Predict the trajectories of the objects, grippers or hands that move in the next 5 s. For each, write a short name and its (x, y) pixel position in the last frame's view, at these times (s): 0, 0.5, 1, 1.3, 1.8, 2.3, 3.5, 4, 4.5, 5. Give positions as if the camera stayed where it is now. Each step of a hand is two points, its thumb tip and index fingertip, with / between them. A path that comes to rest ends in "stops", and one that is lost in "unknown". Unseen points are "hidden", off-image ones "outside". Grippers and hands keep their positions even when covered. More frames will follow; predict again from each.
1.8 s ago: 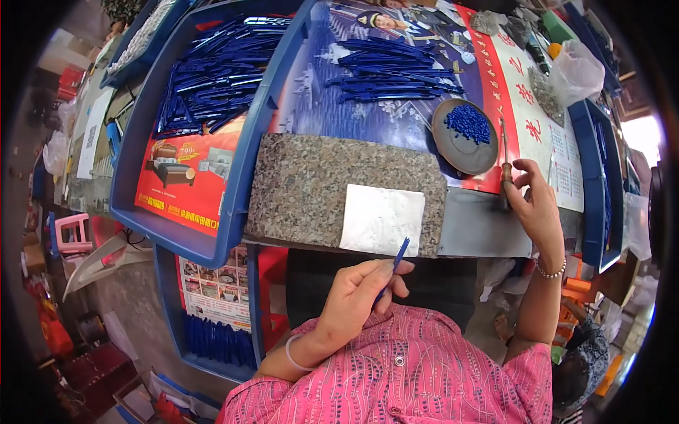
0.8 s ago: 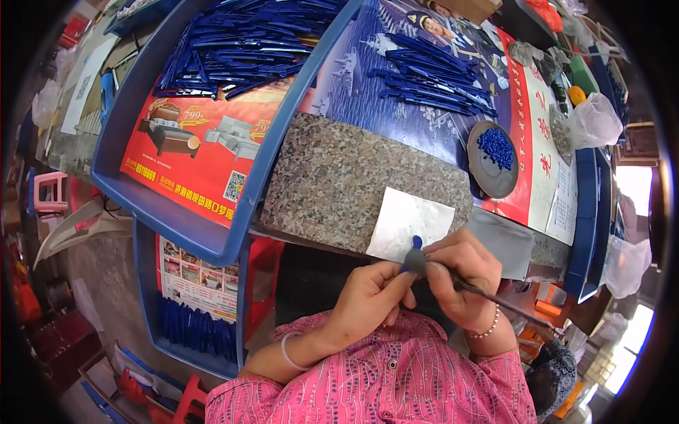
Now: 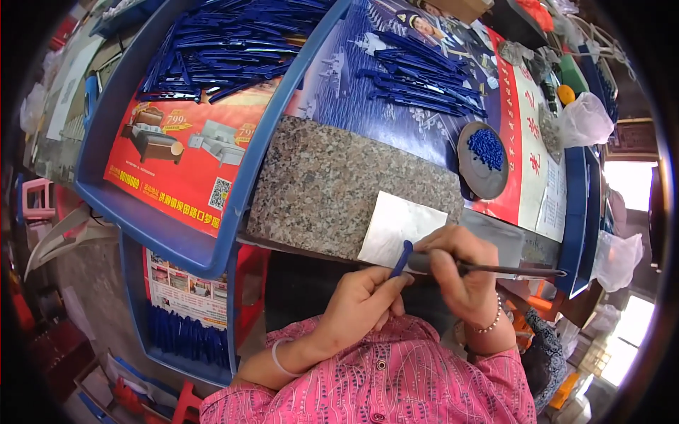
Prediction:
blue plastic strip with hooked end: (396, 272) (391, 273) (404, 297) (415, 311) (420, 316) (411, 326) (426, 326) (436, 323) (428, 323) (425, 325)
screwdriver with dark handle: (472, 268) (460, 272) (473, 277) (472, 282) (469, 282) (466, 282) (465, 291) (480, 293) (476, 296) (467, 298)
left hand: (403, 281)/(410, 290) (400, 275)/(409, 281) (404, 302)/(412, 292) (417, 317)/(418, 295) (425, 315)/(428, 305) (420, 302)/(430, 309) (425, 329)/(426, 325) (434, 327)/(436, 321) (426, 328)/(429, 321) (422, 333)/(425, 327)
right hand: (438, 256)/(434, 258) (420, 254)/(419, 256) (449, 279)/(441, 259) (444, 288)/(433, 279) (446, 288)/(435, 284) (444, 287)/(433, 286) (441, 300)/(437, 301) (456, 300)/(452, 300) (449, 300)/(447, 299) (447, 305)/(443, 300)

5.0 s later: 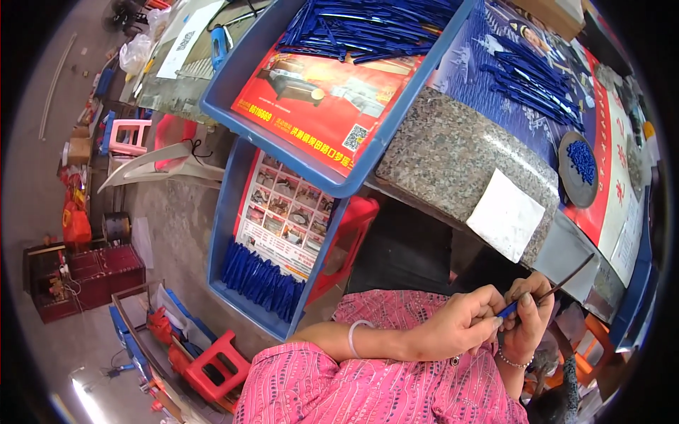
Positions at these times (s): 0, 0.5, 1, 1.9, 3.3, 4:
blue plastic strip with hooked end: (502, 314) (500, 314) (480, 295) (485, 316) (501, 306) (498, 312)
screwdriver with dark handle: (545, 296) (546, 298) (529, 272) (537, 292) (537, 294) (529, 303)
left hand: (497, 321)/(501, 316) (494, 320)/(497, 314) (473, 301)/(476, 292) (479, 322)/(485, 313) (503, 291)/(505, 312) (507, 300)/(499, 324)
right hand: (528, 296)/(523, 295) (530, 290)/(526, 292) (507, 265)/(505, 270) (511, 289)/(507, 294) (519, 303)/(511, 285) (509, 310)/(506, 302)

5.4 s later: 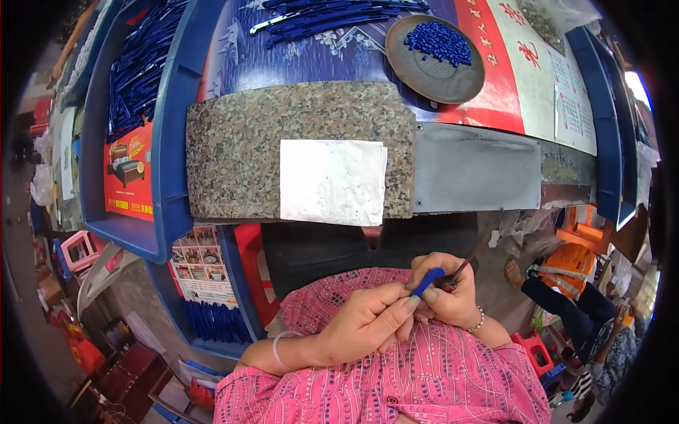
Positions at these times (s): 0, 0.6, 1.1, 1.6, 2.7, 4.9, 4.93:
blue plastic strip with hooked end: (414, 296) (394, 297) (413, 287) (394, 299) (346, 259) (358, 228) (353, 232)
screwdriver with dark handle: (456, 275) (458, 253) (467, 258) (458, 249) (497, 238) (421, 327) (386, 268)
left hand: (411, 301)/(420, 315) (397, 274)/(411, 297) (411, 288)/(420, 284) (406, 278)/(416, 278) (344, 238)/(375, 245) (361, 235)/(375, 244) (360, 236)/(372, 247)
right hand: (422, 288)/(411, 280) (427, 262)/(409, 255) (434, 265)/(422, 261) (426, 252)/(418, 256) (520, 218)/(439, 200) (362, 268)/(359, 231) (354, 250)/(345, 220)

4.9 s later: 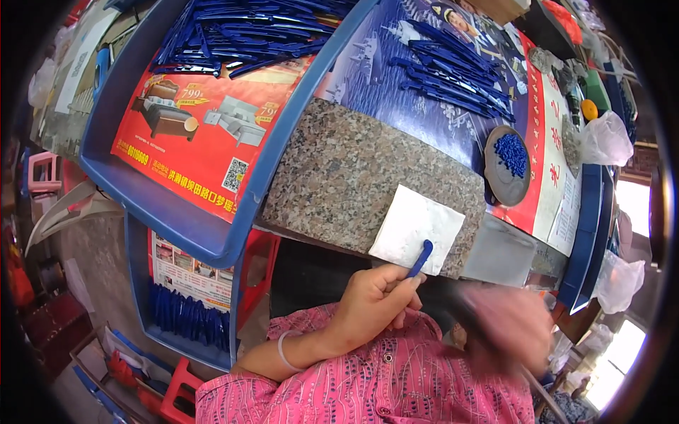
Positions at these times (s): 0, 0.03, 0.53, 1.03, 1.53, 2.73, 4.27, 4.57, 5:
blue plastic strip with hooked end: (411, 276) (406, 278) (407, 274) (416, 303) (429, 322) (421, 336) (421, 328) (421, 327) (427, 324)
screwdriver with dark handle: (499, 348) (475, 314) (477, 291) (487, 283) (473, 292) (464, 290) (461, 285) stops
left hand: (415, 282)/(420, 291) (414, 283)/(418, 293) (412, 285)/(416, 296) (413, 309)/(423, 292) (430, 328)/(431, 313) (431, 315)/(436, 317) (425, 308)/(438, 313) stops
right hand: (462, 312)/(456, 286) (451, 299)/(446, 275) (462, 280)/(437, 269) (472, 285)/(459, 269) (455, 298)/(445, 295) (453, 296)/(444, 295) (457, 289)/(443, 293) (455, 287)/(443, 292) (459, 290)/(450, 288)

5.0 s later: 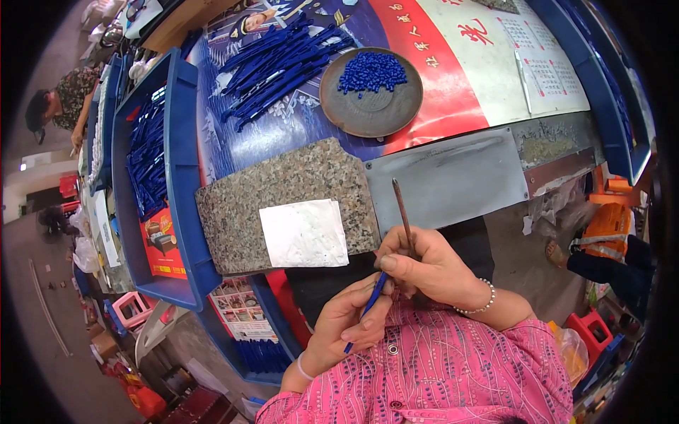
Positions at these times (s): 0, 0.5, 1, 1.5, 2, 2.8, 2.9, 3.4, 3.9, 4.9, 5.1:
blue plastic strip with hooked end: (368, 308) (379, 295) (371, 291) (374, 292) (370, 288) (339, 287) (340, 287) (318, 291) (312, 255) (312, 227) (311, 228)
screwdriver with dark handle: (410, 243) (463, 73) (448, 85) stops
silver metal tweezers: (523, 85) (523, 85) (523, 85) (540, 108) (510, 197) (360, 221) (357, 217) (345, 187) (364, 172) (370, 199) (362, 200)
left hand: (371, 286)/(388, 287) (379, 272)/(398, 273) (372, 267)/(392, 267) (374, 265)/(395, 265) (366, 262)/(387, 263) (332, 262)/(351, 275) (333, 262)/(352, 274) (310, 272)/(335, 277) (307, 238)/(338, 233) (308, 243)/(304, 229) (308, 243)/(303, 231)
right hand: (386, 261)/(387, 260) (472, 85)/(463, 56) (536, 100)/(530, 95) (540, 92)/(538, 82) (477, 177)/(463, 152) (338, 257)/(344, 235) (337, 255)/(342, 234) (323, 223)/(327, 208) (335, 206)/(347, 184) (336, 220)/(342, 206) (334, 222)/(338, 207)

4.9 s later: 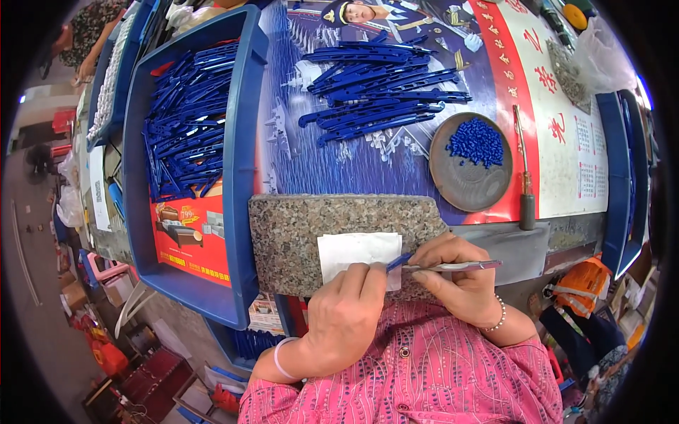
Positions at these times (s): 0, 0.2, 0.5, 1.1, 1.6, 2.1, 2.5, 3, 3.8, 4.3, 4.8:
silver metal tweezers: (453, 267) (443, 263) (440, 263) (438, 260) (440, 257) (440, 263) (441, 272) (437, 284) (443, 264) (441, 265) (440, 270)
right hand: (417, 275)/(427, 266) (412, 275)/(421, 264) (409, 274)/(416, 262) (406, 275)/(418, 261) (408, 268)/(416, 260) (408, 269)/(414, 263) (407, 275)/(411, 269) (407, 278)/(407, 272) (413, 265)/(421, 265) (410, 267)/(416, 266) (407, 272)/(415, 270)

